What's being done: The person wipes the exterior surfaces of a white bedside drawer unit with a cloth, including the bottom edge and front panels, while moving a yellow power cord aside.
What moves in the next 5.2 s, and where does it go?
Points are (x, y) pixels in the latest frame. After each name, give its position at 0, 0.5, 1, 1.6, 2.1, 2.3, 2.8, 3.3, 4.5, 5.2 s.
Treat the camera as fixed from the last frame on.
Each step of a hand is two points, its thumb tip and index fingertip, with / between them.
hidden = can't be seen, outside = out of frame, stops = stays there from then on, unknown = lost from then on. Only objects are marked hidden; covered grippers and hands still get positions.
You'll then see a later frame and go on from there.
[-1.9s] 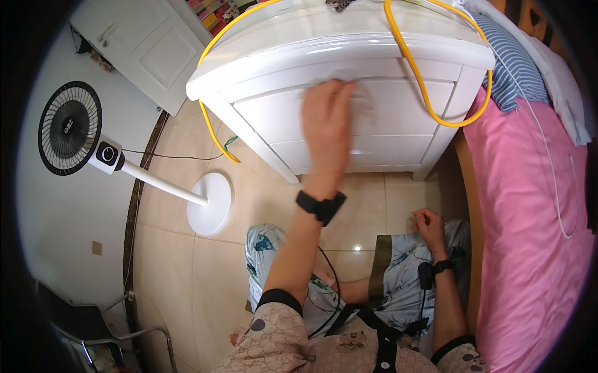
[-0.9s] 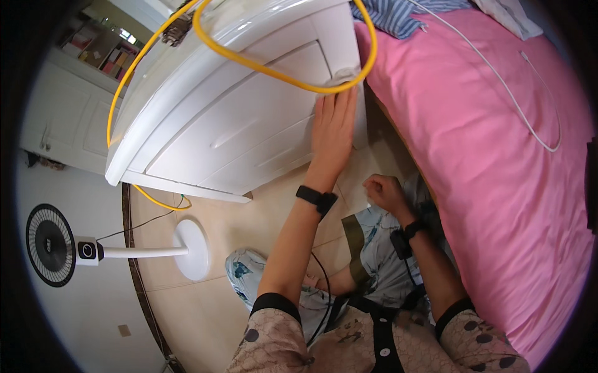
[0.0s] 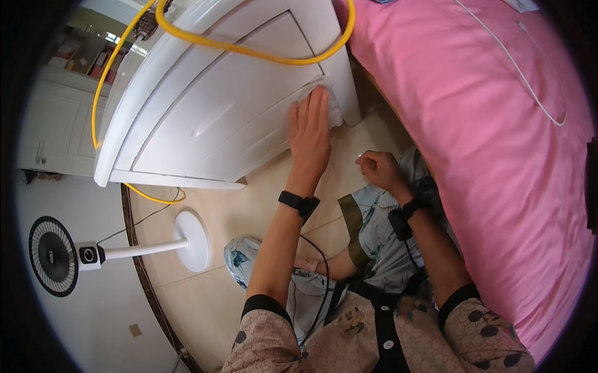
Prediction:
white wiping cloth: (323, 100) (259, 118) (256, 137) (342, 109) (336, 106) (341, 126) (345, 81) (347, 79) (346, 120) (354, 126)
left hand: (317, 125)/(323, 95) (272, 140)/(271, 114) (247, 164)/(241, 137) (331, 99)/(335, 89) (329, 100)/(332, 95) (327, 115)/(328, 112) (270, 174)/(276, 167) (275, 202)/(285, 197) (268, 202)/(279, 197) (271, 181)/(280, 177)
right hand: (362, 164)/(360, 164) (363, 164)/(360, 164) (363, 165)/(360, 166) (362, 164)/(360, 165) (360, 164)/(359, 167) (358, 164)/(358, 166) (337, 85)/(332, 86) (337, 78)/(337, 78) (343, 119)/(342, 117) (350, 124)/(348, 123)

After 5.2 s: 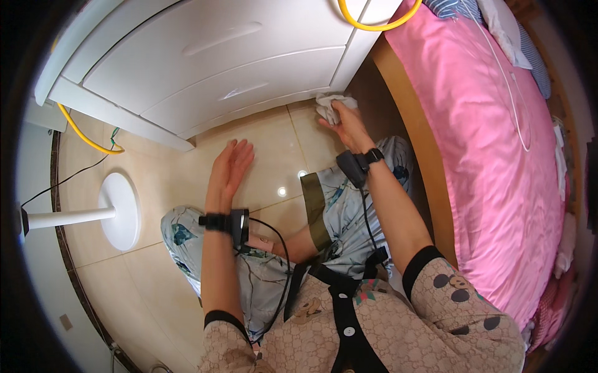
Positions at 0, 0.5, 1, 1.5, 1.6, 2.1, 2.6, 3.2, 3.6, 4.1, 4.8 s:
white wiping cloth: (333, 105) (324, 109) (307, 110) (344, 111) (358, 107) (323, 109) (320, 99) (250, 124) (235, 120) (270, 114) (258, 122)
left hand: (229, 143)/(238, 141) (241, 117)/(239, 114) (241, 118)/(241, 117) (232, 139)/(241, 137) (240, 151)/(247, 148) (243, 155)/(248, 152) (247, 154)/(251, 152) (241, 143)/(251, 133) (226, 123)/(227, 119) (257, 116)/(258, 113) (247, 121)/(247, 118)
right hand: (331, 102)/(326, 100) (324, 109)/(321, 106) (309, 105)/(307, 103) (340, 110)/(337, 108) (345, 111)/(344, 110) (322, 108)/(320, 111) (318, 99)/(312, 98) (258, 130)/(251, 125) (331, 126)/(322, 122) (320, 129)/(309, 125) (335, 137)/(325, 134)

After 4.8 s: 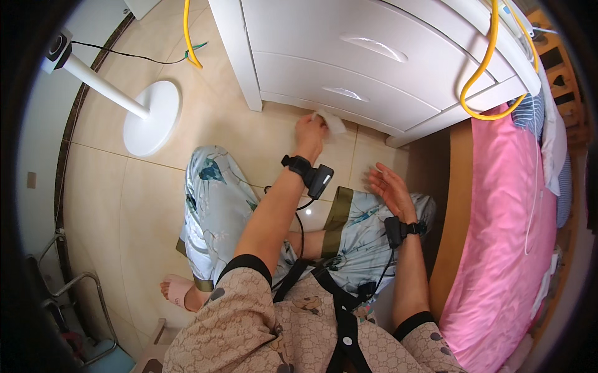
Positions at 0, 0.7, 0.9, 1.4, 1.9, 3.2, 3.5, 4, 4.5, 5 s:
white wiping cloth: (330, 122) (327, 110) (350, 119) (279, 100) (294, 90) (292, 94) (298, 86) (287, 94) (278, 103) (278, 92)
left hand: (321, 116)/(322, 113) (318, 99)/(318, 102) (338, 110)/(338, 112) (273, 94)/(272, 96) (280, 83)/(279, 88) (279, 86)/(279, 90) (283, 81)/(282, 85) (275, 84)/(275, 89) (270, 90)/(270, 96) (266, 83)/(266, 87)

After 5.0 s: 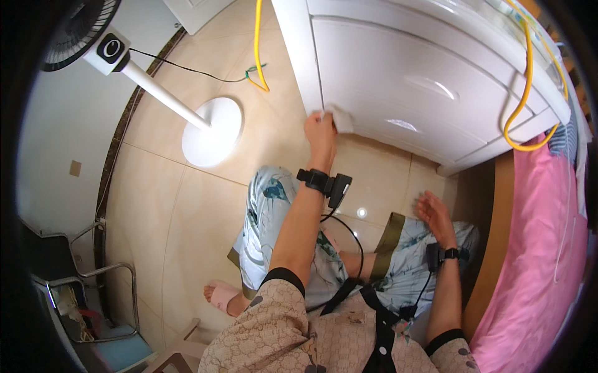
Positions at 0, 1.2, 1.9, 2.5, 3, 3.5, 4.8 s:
white wiping cloth: (340, 119) (341, 120) (331, 110) (327, 103) (359, 101) (344, 117) (344, 134)
left hand: (329, 110)/(329, 115) (333, 115)/(331, 115) (326, 104)/(320, 104) (328, 109)/(326, 112) (353, 94)/(345, 93) (340, 100)/(335, 101) (332, 127)/(330, 126)
right hand: (433, 199)/(426, 193) (433, 198)/(426, 191) (433, 196)/(425, 190) (433, 190)/(426, 183) (378, 126)/(382, 109) (350, 129)/(355, 105) (383, 168)/(374, 162)

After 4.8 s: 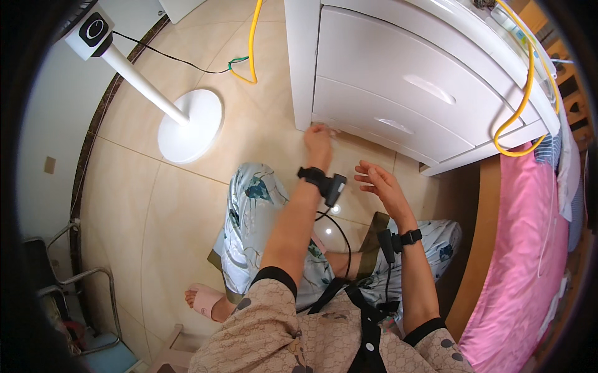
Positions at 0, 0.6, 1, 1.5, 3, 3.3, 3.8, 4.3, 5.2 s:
white wiping cloth: (331, 131) (301, 124) (307, 132) (313, 133) (318, 137) (352, 157) (314, 133) (315, 117) (302, 133)
left hand: (319, 123)/(317, 122) (297, 123)/(293, 117) (303, 133)/(300, 125) (299, 133)/(294, 124) (306, 134)/(308, 125) (336, 142)/(336, 134) (307, 125)/(307, 111) (305, 110)/(307, 92) (293, 122)/(296, 110)
right hand: (374, 168)/(363, 161) (417, 193)/(408, 186) (420, 202)/(412, 194) (418, 201)/(410, 195) (420, 202)/(413, 195) (420, 203)/(413, 196) (424, 198)/(416, 192) (424, 200)/(417, 196) (420, 203)/(412, 195)

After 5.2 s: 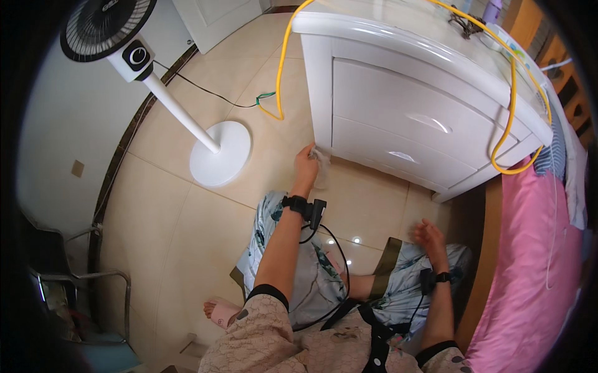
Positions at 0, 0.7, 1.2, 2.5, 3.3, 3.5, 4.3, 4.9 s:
white wiping cloth: (320, 164) (332, 150) (336, 168) (347, 164) (340, 155) (342, 162) (339, 156) (387, 167)
left hand: (313, 154)/(315, 143) (323, 137)/(316, 137) (327, 162)/(322, 163) (333, 154)/(331, 155) (337, 154)/(337, 155) (338, 153)/(338, 155) (334, 163)/(337, 156) (386, 183)/(388, 168)
right hand: (430, 226)/(423, 220) (431, 225)/(424, 219) (432, 227)/(426, 221) (429, 224)/(421, 218) (431, 225)/(423, 219) (430, 219)/(422, 212) (345, 171)/(345, 158) (390, 182)/(391, 169)

